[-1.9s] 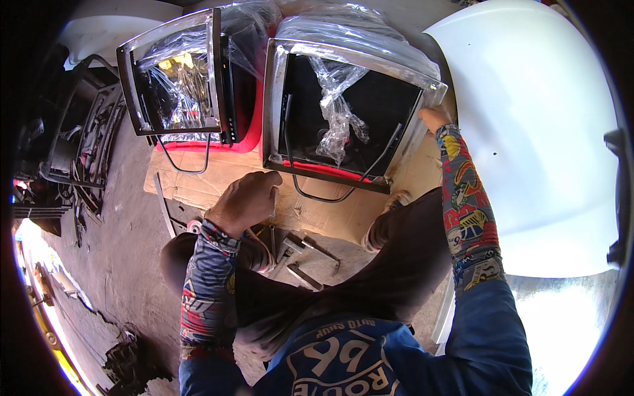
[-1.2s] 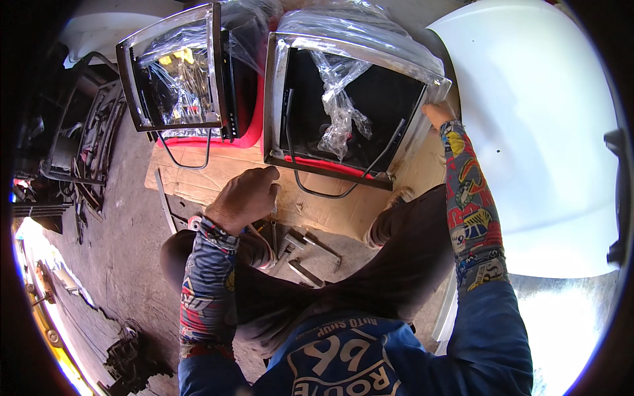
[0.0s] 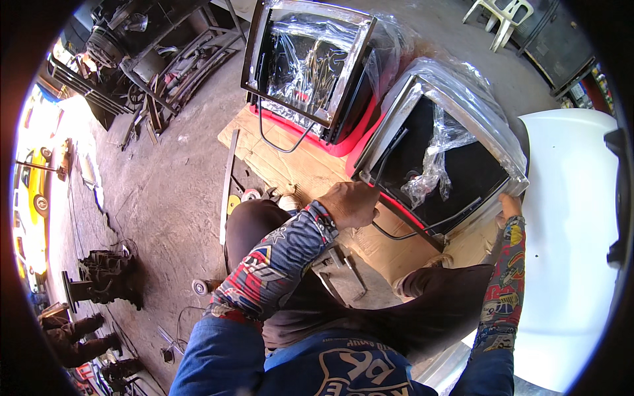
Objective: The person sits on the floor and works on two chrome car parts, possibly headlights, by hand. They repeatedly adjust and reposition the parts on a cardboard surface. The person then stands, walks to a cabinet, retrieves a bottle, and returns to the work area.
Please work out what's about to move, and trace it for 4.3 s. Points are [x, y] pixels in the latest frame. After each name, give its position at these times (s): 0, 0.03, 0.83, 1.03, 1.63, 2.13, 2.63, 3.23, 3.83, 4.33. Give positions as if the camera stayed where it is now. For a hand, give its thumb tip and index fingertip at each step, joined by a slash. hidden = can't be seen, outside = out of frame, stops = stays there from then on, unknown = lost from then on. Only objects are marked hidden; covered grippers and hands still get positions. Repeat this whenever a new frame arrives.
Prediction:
left hand: [372, 211]/[368, 197] [372, 211]/[368, 198] [372, 207]/[366, 195] [371, 206]/[365, 196] [362, 200]/[367, 192] [351, 183]/[356, 175] [364, 204]/[362, 194] [373, 206]/[367, 194] [370, 205]/[364, 198] [369, 205]/[364, 200]

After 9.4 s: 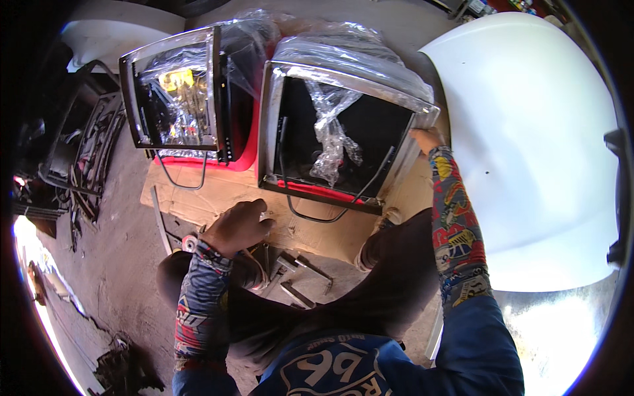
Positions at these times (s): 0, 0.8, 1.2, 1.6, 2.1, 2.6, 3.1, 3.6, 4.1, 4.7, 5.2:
left hand: [271, 223]/[262, 210] [272, 203]/[260, 166] [274, 218]/[266, 198] [274, 219]/[265, 199] [274, 219]/[265, 199] [274, 219]/[266, 199] [273, 220]/[264, 200] stops

